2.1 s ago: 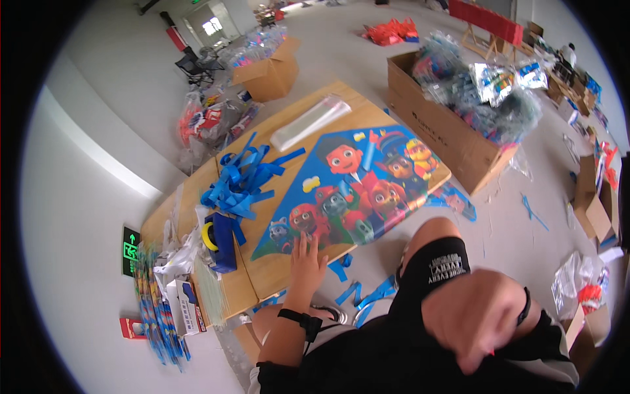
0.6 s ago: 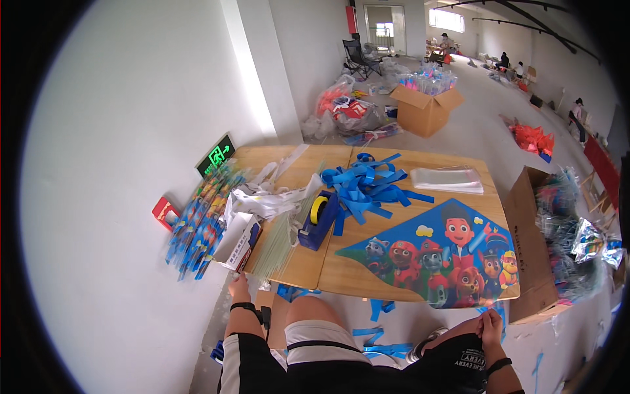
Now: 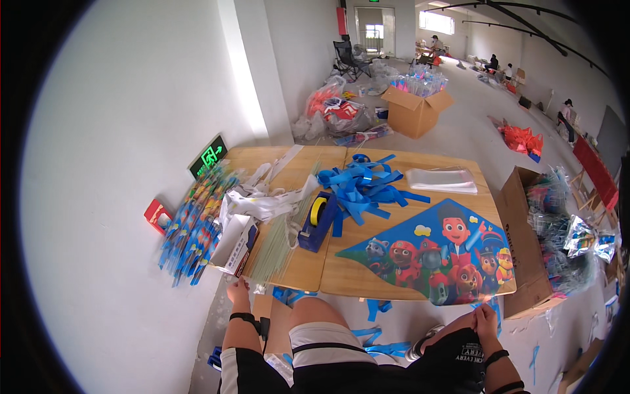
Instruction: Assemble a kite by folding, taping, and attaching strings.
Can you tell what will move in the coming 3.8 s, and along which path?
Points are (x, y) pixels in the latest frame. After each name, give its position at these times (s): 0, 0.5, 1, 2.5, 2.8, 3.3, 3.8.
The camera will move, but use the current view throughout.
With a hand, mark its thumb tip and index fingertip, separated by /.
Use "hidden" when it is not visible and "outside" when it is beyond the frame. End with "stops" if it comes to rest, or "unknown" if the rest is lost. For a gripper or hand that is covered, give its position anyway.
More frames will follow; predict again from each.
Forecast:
thin white kite rod: hidden (229, 308) (418, 274) hidden (404, 296) (410, 319) (413, 321)
left hand: (241, 276)/(245, 283) (219, 333)/(225, 338) (353, 295)/(356, 300) (278, 220)/(278, 224) (318, 250)/(324, 254) (332, 278)/(342, 275) (338, 291)/(348, 289)
right hand: (478, 308)/(476, 315) (461, 306)/(459, 308) (386, 294)/(379, 287) (458, 342)/(453, 340) (450, 343)/(445, 339) (470, 344)/(466, 340) (470, 344)/(468, 341)

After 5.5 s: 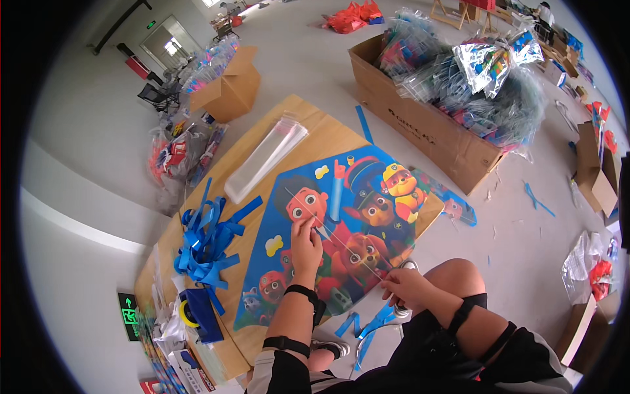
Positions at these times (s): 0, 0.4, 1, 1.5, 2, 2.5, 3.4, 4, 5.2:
right hand: (384, 284)/(386, 290) (382, 281)/(382, 290) (390, 286)/(390, 291) (389, 278)/(389, 285) (382, 277)/(389, 290) (377, 274)/(385, 292) stops

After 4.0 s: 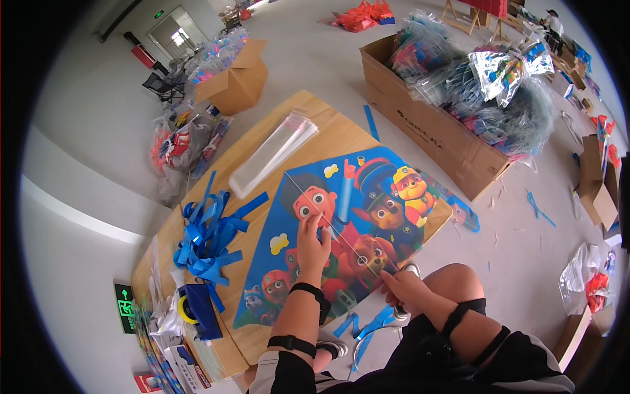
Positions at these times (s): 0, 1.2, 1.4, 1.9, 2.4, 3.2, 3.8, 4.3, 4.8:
left hand: (324, 230)/(322, 215) (323, 230)/(318, 217) (324, 231)/(319, 217) (325, 230)/(321, 216) (274, 232)/(265, 223) (199, 311)/(209, 317) (186, 317)/(192, 315) outside outside
right hand: (383, 273)/(385, 294) (380, 276)/(386, 296) (380, 277)/(385, 296) (382, 274)/(387, 295) (381, 284)/(386, 300) (405, 328)/(403, 323) (412, 351)/(410, 349) (345, 368)/(346, 362) (214, 351)/(224, 352)

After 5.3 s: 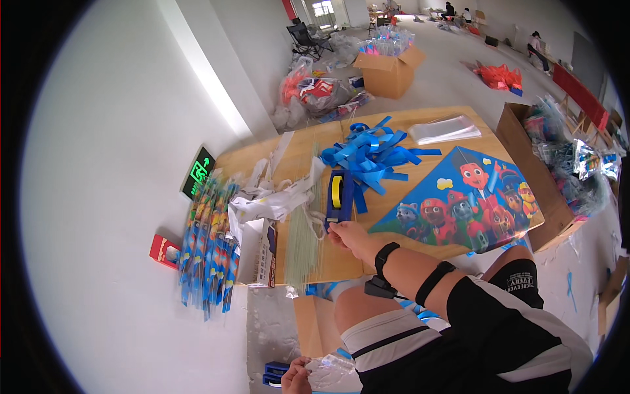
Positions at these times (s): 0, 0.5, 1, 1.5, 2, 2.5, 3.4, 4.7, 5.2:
left hand: (305, 369)/(307, 364) (313, 368)/(317, 370) (361, 324)/(385, 324) (458, 261)/(454, 239) (534, 244)/(540, 235) (529, 252)/(536, 242) (419, 196)/(413, 159) (447, 148)/(446, 150) (445, 149)/(445, 152)
right hand: (330, 224)/(330, 232) (336, 233)/(342, 239) (487, 145)/(482, 134) (602, 181)/(604, 172) (544, 254)/(537, 243) (504, 294)/(478, 287) (475, 314)/(470, 310) (513, 254)/(507, 246) (506, 256)/(499, 248)

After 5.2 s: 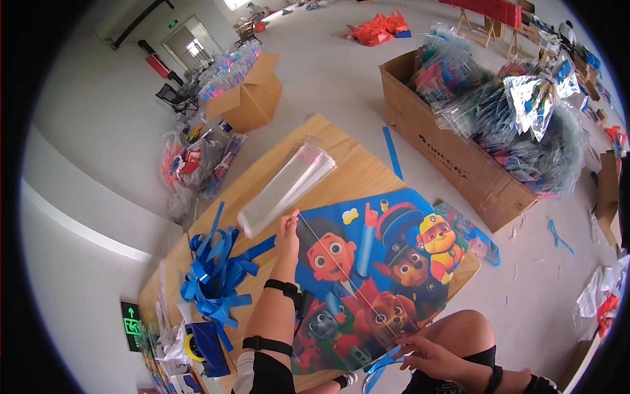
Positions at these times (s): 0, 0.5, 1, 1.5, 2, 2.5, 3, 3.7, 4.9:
left hand: (292, 217)/(296, 217) (295, 212)/(293, 210) (294, 209)/(292, 210) (293, 210)/(292, 211) (293, 209)/(293, 209) (293, 208)/(291, 211) (295, 210)/(292, 212) (295, 210)/(286, 210) (336, 286)/(336, 262)
right hand: (407, 360)/(398, 343) (407, 352)/(402, 337) (405, 347)/(393, 342) (402, 349)/(390, 344) (404, 348)/(392, 342) (404, 349)/(390, 342) (407, 345)/(393, 339) (405, 348)/(392, 339) (400, 336)/(392, 332)

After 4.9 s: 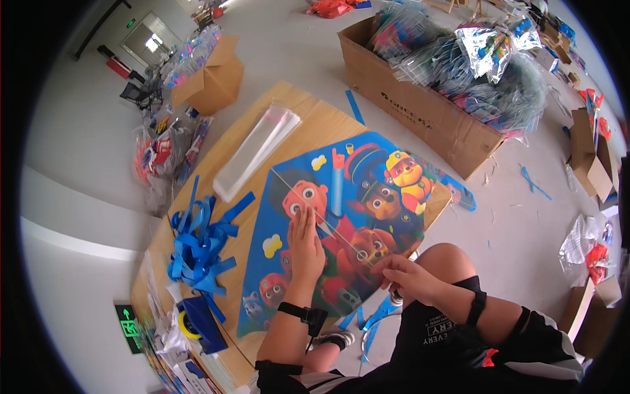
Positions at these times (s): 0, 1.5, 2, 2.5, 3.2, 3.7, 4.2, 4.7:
left hand: (314, 233)/(310, 208) (345, 257)/(356, 246) (344, 258)/(354, 247) (345, 257)/(353, 246) (341, 258)/(350, 243) (336, 260)/(347, 239) (343, 257)/(346, 236) (342, 253)/(343, 235)
right hand: (384, 272)/(375, 271) (378, 263)/(372, 257) (377, 265)/(368, 260) (375, 266)/(366, 260) (376, 261)/(366, 257) (378, 263)/(368, 260) (387, 251)/(380, 252) (384, 253)/(371, 255)

